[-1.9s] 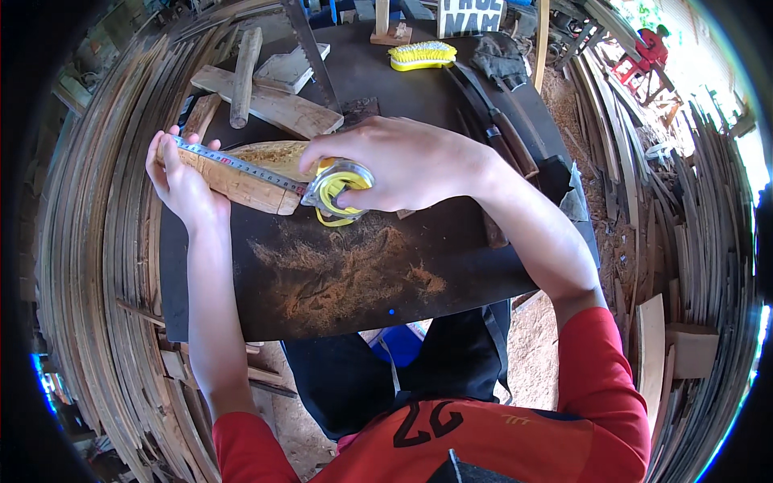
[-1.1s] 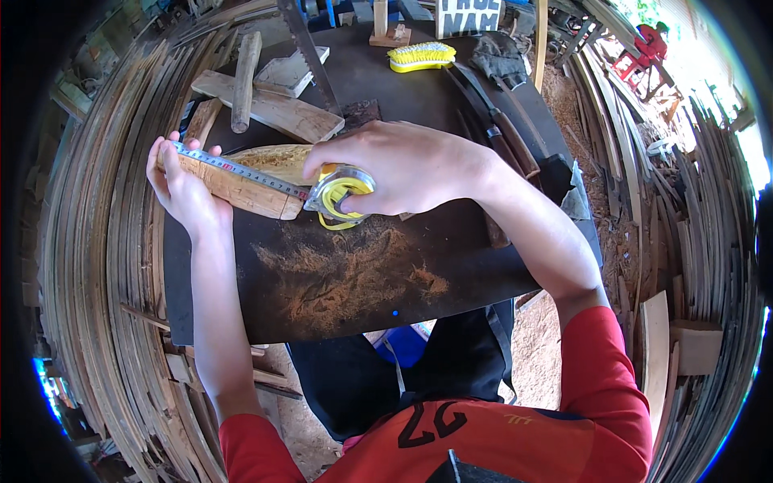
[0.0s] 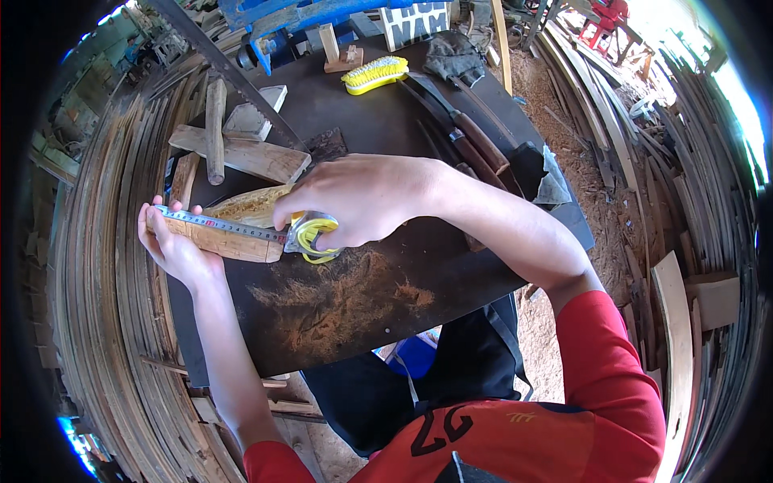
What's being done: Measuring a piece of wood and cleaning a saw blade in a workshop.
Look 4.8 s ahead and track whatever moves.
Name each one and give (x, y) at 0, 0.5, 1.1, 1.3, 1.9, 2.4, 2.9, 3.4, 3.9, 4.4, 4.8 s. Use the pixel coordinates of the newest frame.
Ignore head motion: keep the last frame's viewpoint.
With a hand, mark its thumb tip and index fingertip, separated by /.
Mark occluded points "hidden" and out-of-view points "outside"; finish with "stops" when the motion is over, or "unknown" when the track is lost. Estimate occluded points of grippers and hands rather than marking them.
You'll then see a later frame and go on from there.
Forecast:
yellow tape measure: (313, 234) (313, 235) (304, 225) (292, 203) (248, 189) (259, 158) (246, 190) (271, 207) (285, 213) (308, 221) (310, 219)
shaped light wood piece: (222, 239) (222, 240) (228, 238) (235, 239) (242, 248) (244, 248) (246, 255) (236, 254) (239, 246) stops
left hand: (152, 208)/(147, 203) (152, 208)/(146, 203) (156, 202)/(155, 195) (167, 201)/(157, 192) (205, 239)/(187, 195) (247, 225)/(202, 192) (248, 244)/(202, 193) (203, 234)/(189, 185) (212, 214)/(197, 194) (194, 208)/(179, 180) (192, 209)/(189, 192)
right hand: (326, 244)/(291, 224) (326, 243)/(290, 223) (319, 232)/(279, 208) (301, 212)/(268, 173) (269, 207)/(252, 148) (284, 171)/(247, 111) (279, 200)/(235, 148) (282, 218)/(263, 181) (297, 224)/(281, 193) (312, 232)/(298, 206) (315, 234)/(300, 205)

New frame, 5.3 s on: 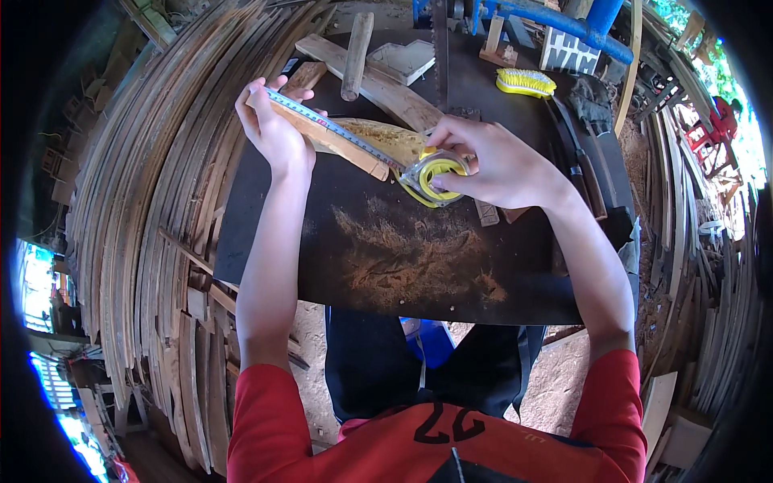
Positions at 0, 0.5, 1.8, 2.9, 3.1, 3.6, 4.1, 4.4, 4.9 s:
yellow tape measure: (437, 176) (436, 182) (441, 137) (483, 95) (475, 100) (459, 114) (466, 128) (479, 116) (502, 110)
shaped light wood piece: (326, 135) (331, 142) (373, 143) (426, 149) (425, 151) (417, 150) (361, 106) (352, 98) (349, 97)
left hand: (255, 85)/(261, 80) (260, 85)/(270, 82) (332, 113)/(324, 69) (417, 153)/(398, 95) (418, 153)/(397, 94) (397, 119)/(393, 77) (296, 74)/(292, 54) (266, 73)/(268, 55) (259, 73)/(264, 57)
right hand: (441, 181)/(438, 149) (436, 186)/(435, 153) (447, 149)/(438, 111) (494, 112)/(476, 47) (486, 112)/(465, 37) (463, 126)/(448, 78) (469, 130)/(456, 101) (481, 118)/(466, 88) (498, 115)/(486, 80)

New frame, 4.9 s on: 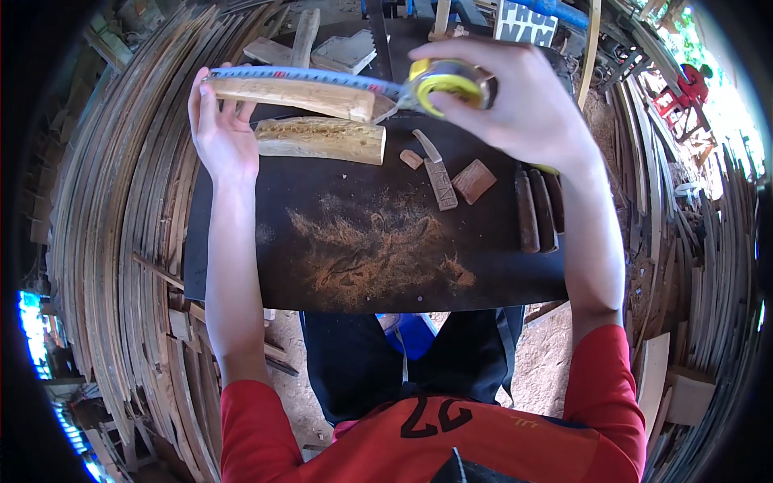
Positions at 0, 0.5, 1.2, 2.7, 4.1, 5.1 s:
yellow tape measure: (446, 87) (427, 103) (427, 102) (408, 73) (397, 136) (397, 164)
shaped light wood piece: (294, 95) (304, 103) (305, 103) (354, 143) (315, 126) (312, 134)
left hand: (202, 85)/(207, 68) (217, 84)/(221, 68) (218, 83)/(222, 65) (322, 128)/(322, 100) (253, 91)/(263, 66) (243, 93)/(245, 78)
right hand: (442, 93)/(426, 58) (414, 111)/(404, 79) (414, 117)/(407, 82) (417, 90)/(413, 22) (393, 140)/(378, 104) (400, 173)/(379, 122)

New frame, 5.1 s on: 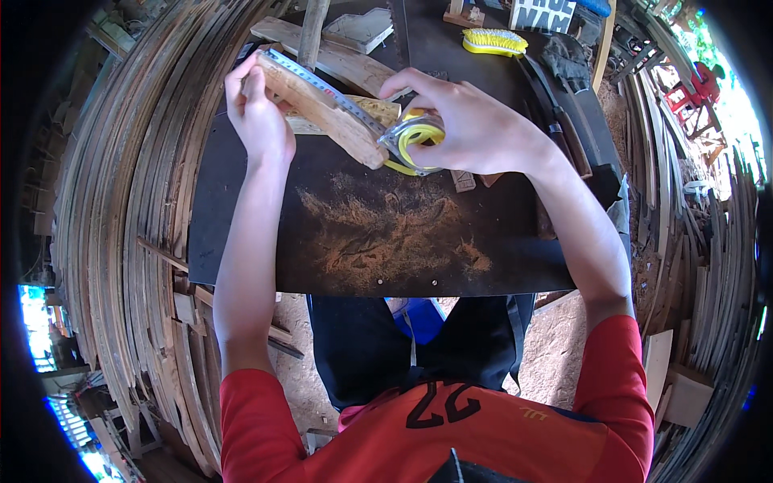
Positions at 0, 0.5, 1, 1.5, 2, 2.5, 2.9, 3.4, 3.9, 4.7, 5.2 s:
yellow tape measure: (415, 142) (408, 161) (390, 204) (383, 212) (373, 207) (372, 202) (433, 76) (525, 91) (527, 114) stops
shaped light wood piece: (324, 111) (320, 118) (312, 121) (300, 125) (284, 126) (287, 131) (286, 114) (310, 110) (392, 122) (317, 215) (324, 233)
left hand: (252, 69)/(253, 54) (248, 65)/(253, 46) (250, 61)/(259, 38) (229, 65)/(236, 46) (216, 76)/(226, 59) (221, 77)/(231, 59) (224, 67)/(225, 52) (282, 42)/(312, 21) (335, 23)/outside (236, 205)/(250, 181) (259, 232)/(257, 217)
right hand: (418, 152)/(396, 98) (407, 173)/(398, 125) (390, 211)/(399, 172) (382, 219)/(389, 182) (374, 218)/(380, 172) (375, 213)/(378, 169) (432, 87)/(444, 37) (519, 86)/(524, 53) (538, 139)/(551, 107) (615, 174)/(623, 175) (604, 187)/(616, 183)

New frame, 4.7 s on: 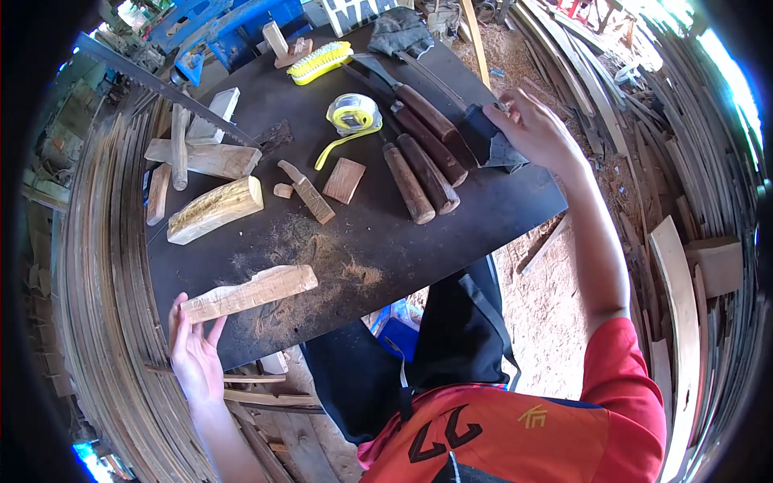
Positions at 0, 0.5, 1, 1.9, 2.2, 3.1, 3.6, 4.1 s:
shaped light wood piece: (250, 293) (268, 304) (263, 295) stops
saw blade with dark cloth wrap: (482, 130) (478, 117) (323, 220) (257, 275) (239, 274) (226, 286) (228, 285) (225, 279)
left hand: (177, 316)/(181, 292) (209, 328)/(204, 317) (268, 272)/(265, 244) (258, 267)/(260, 250) (266, 259)/(257, 245) (230, 274)/(242, 268) (256, 274)/(245, 262) (262, 269)/(229, 250)
right hand: (485, 110)/(503, 105) (487, 129)/(502, 117) (378, 232)/(381, 218) (286, 264)/(299, 244) (274, 245)/(284, 243) (294, 264)/(300, 254) (286, 250)/(294, 244) (298, 246)/(292, 236)

